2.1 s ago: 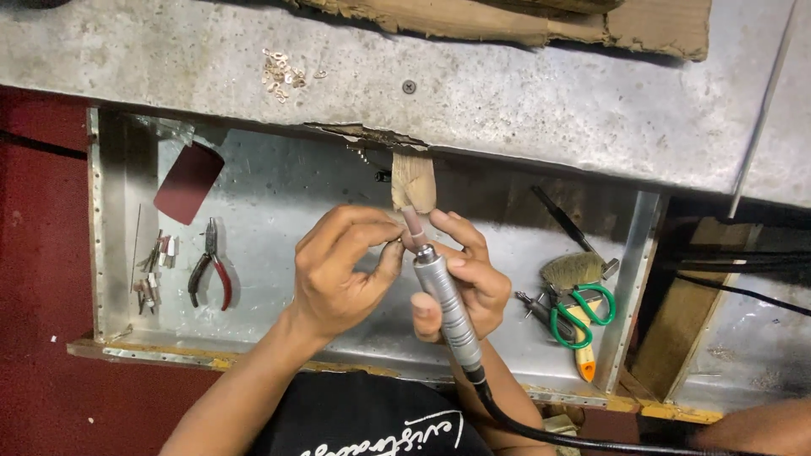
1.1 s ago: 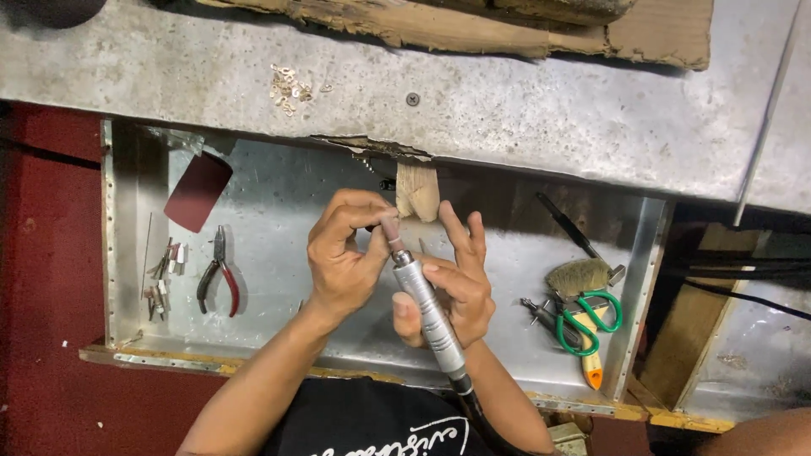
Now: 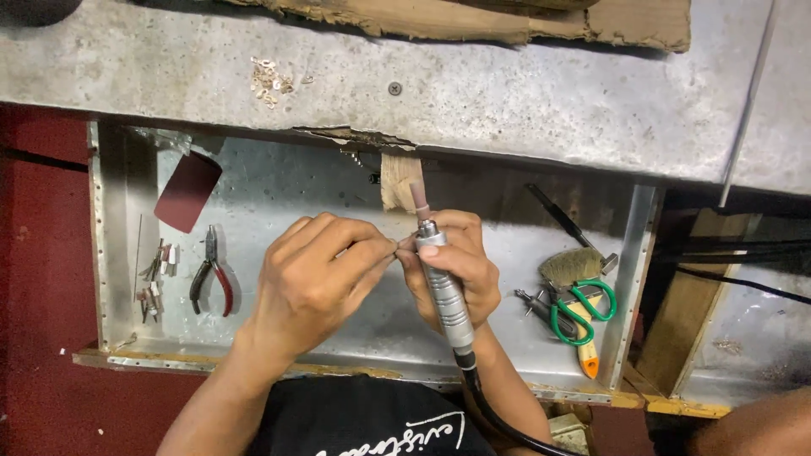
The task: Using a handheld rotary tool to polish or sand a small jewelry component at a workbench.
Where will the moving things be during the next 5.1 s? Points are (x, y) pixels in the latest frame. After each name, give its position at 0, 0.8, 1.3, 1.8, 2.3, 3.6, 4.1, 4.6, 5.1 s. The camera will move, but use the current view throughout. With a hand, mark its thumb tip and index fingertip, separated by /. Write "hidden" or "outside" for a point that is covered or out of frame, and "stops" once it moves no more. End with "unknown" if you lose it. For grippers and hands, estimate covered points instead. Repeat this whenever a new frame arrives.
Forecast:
silver rotary tool handpiece with sanding tip: (445, 286) (432, 295) (429, 296) (425, 294) (419, 291) (421, 293) (422, 293) (451, 286) (452, 288)
tiny metal jewelry component: (395, 252) (381, 206) (379, 207) (381, 207) (379, 209) (382, 208) (380, 209) (403, 248) (401, 252)
left hand: (383, 236)/(387, 254) (375, 202)/(377, 206) (374, 204)/(376, 208) (375, 205)/(375, 208) (378, 207)/(375, 211) (380, 207)/(378, 209) (379, 206)/(378, 209) (397, 252)/(400, 255) (398, 251)/(395, 246)
right hand: (398, 252)/(422, 256) (405, 275)/(429, 255) (401, 280)/(425, 259) (394, 274)/(423, 255) (382, 275)/(416, 253) (383, 271)/(415, 253) (389, 275)/(419, 256) (406, 257)/(436, 247) (406, 251)/(435, 249)

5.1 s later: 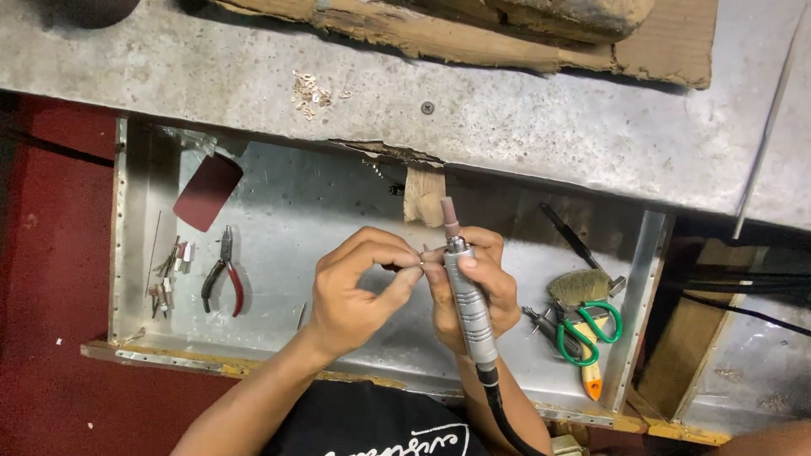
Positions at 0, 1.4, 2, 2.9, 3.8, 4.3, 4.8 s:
silver rotary tool handpiece with sanding tip: (470, 301) (452, 304) (449, 303) (443, 304) (439, 305) (467, 295) (478, 296)
tiny metal jewelry component: (422, 263) (402, 221) (402, 221) (398, 220) (398, 221) (413, 236) (427, 265)
left hand: (419, 263)/(416, 258) (410, 227)/(406, 222) (404, 225)/(400, 219) (403, 227)/(399, 221) (404, 226)/(399, 222) (408, 235)/(405, 232) (422, 263)/(425, 260)
right hand: (426, 263)/(455, 263) (420, 286)/(443, 264) (418, 287)/(445, 265) (413, 287)/(440, 265) (409, 288)/(437, 268) (433, 275)/(464, 249) (433, 262)/(460, 257)

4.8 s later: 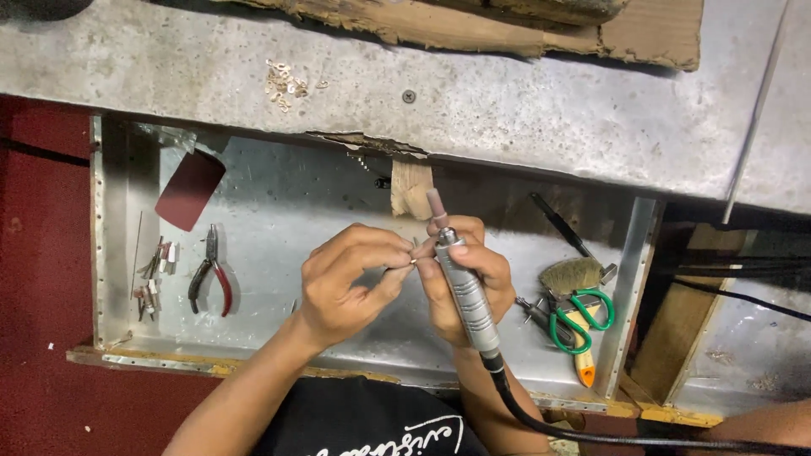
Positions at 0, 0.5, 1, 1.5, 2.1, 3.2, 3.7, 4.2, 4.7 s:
silver rotary tool handpiece with sanding tip: (466, 291) (454, 300) (431, 297) (430, 299) (427, 298) (427, 295) (427, 293) (429, 296) (452, 290)
tiny metal jewelry component: (413, 261) (389, 234) (383, 220) (382, 220) (382, 218) (386, 217) (386, 217) (380, 219) (386, 251)
left hand: (408, 259)/(411, 256) (384, 233)/(379, 235) (389, 221)/(379, 220) (390, 224)/(378, 221) (388, 222)/(379, 220) (388, 221)/(380, 217) (386, 220)/(380, 217) (387, 221)/(377, 216) (389, 244)/(381, 245)
right hand: (420, 257)/(446, 252) (422, 309)/(434, 254) (397, 287)/(423, 256) (397, 289)/(420, 257) (394, 285)/(419, 255) (394, 279)/(425, 250) (391, 277)/(422, 247) (394, 285)/(420, 256) (414, 257)/(437, 254)

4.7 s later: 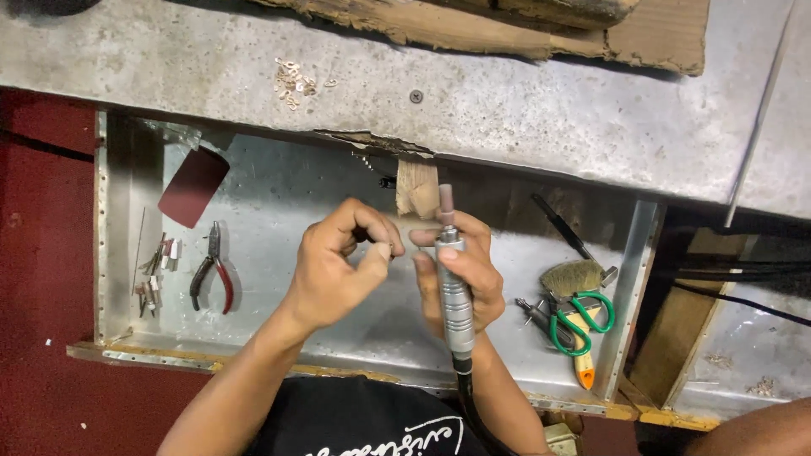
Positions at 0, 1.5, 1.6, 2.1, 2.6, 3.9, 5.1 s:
silver rotary tool handpiece with sanding tip: (455, 289) (444, 303) (445, 303) (437, 300) (440, 302) (441, 297) (465, 288)
tiny metal jewelry component: (389, 250) (387, 215) (386, 213) (385, 216) (386, 215) (389, 213) (412, 260)
left hand: (392, 243)/(384, 243) (393, 219)/(388, 218) (390, 217)/(385, 216) (392, 221)/(385, 216) (393, 218)/(384, 215) (394, 219)/(384, 212) (406, 256)/(412, 260)
right hand: (417, 256)/(440, 253) (407, 285)/(438, 261) (409, 286)/(437, 262) (404, 285)/(430, 260) (409, 285)/(432, 260) (410, 281)/(433, 256) (421, 257)/(442, 253)

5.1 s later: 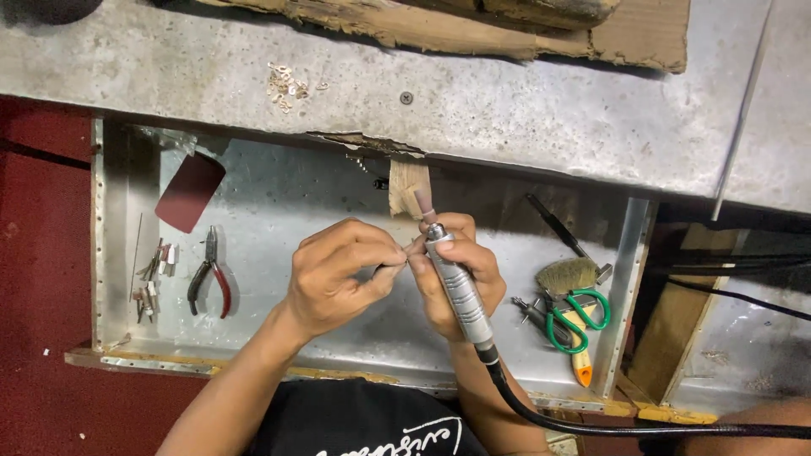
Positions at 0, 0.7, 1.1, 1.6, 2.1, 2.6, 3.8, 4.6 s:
silver rotary tool handpiece with sanding tip: (459, 285) (434, 298) (431, 297) (435, 298) stops
tiny metal jewelry component: (407, 258) (380, 213) (379, 214) (384, 213) (381, 212) (382, 213) (381, 214) (275, 94)
left hand: (400, 254)/(406, 259) (387, 218)/(380, 216) (386, 219)/(380, 216) (386, 218)/(380, 211) (385, 217)/(380, 213) (387, 217)/(382, 211) (384, 216)/(380, 210) (266, 103)/(269, 86)
right hand: (416, 255)/(436, 251) (400, 281)/(425, 257) (397, 279)/(423, 255) (401, 282)/(429, 257) (403, 281)/(426, 259) (403, 281)/(428, 256) (404, 281)/(427, 259) (416, 280)/(440, 259)

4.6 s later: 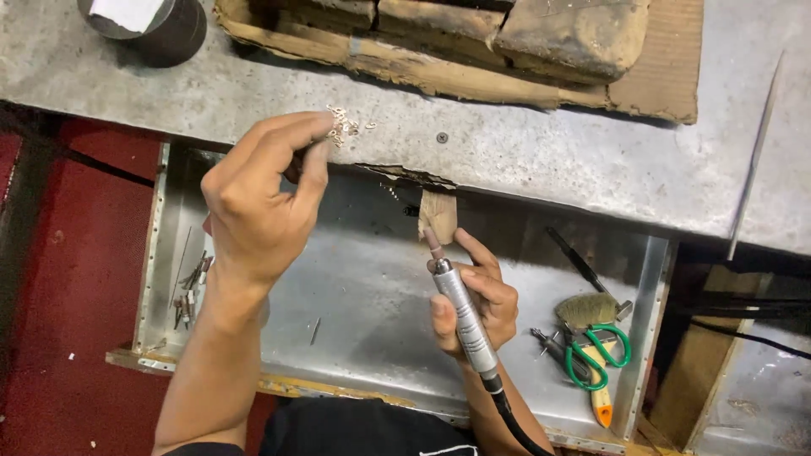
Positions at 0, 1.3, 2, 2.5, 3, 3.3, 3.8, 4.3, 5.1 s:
silver rotary tool handpiece with sanding tip: (464, 315) (461, 319) (447, 320) (457, 316) (452, 305) (448, 310) stops
tiny metal jewelry component: hidden hidden (405, 275) (415, 269) (415, 228) stops
left hand: (323, 135)/(328, 122) (332, 300)/(334, 293) (401, 279)/(401, 266) (411, 267)/(413, 269) (409, 223)/(409, 231) stops
right hand: (441, 297)/(464, 278) (432, 305)/(464, 280) (406, 283)/(420, 288) (415, 279)/(434, 284) (426, 285)/(454, 269) (422, 292)/(449, 276) (415, 288)/(445, 273) (423, 288)/(451, 272) (416, 292)/(445, 275)

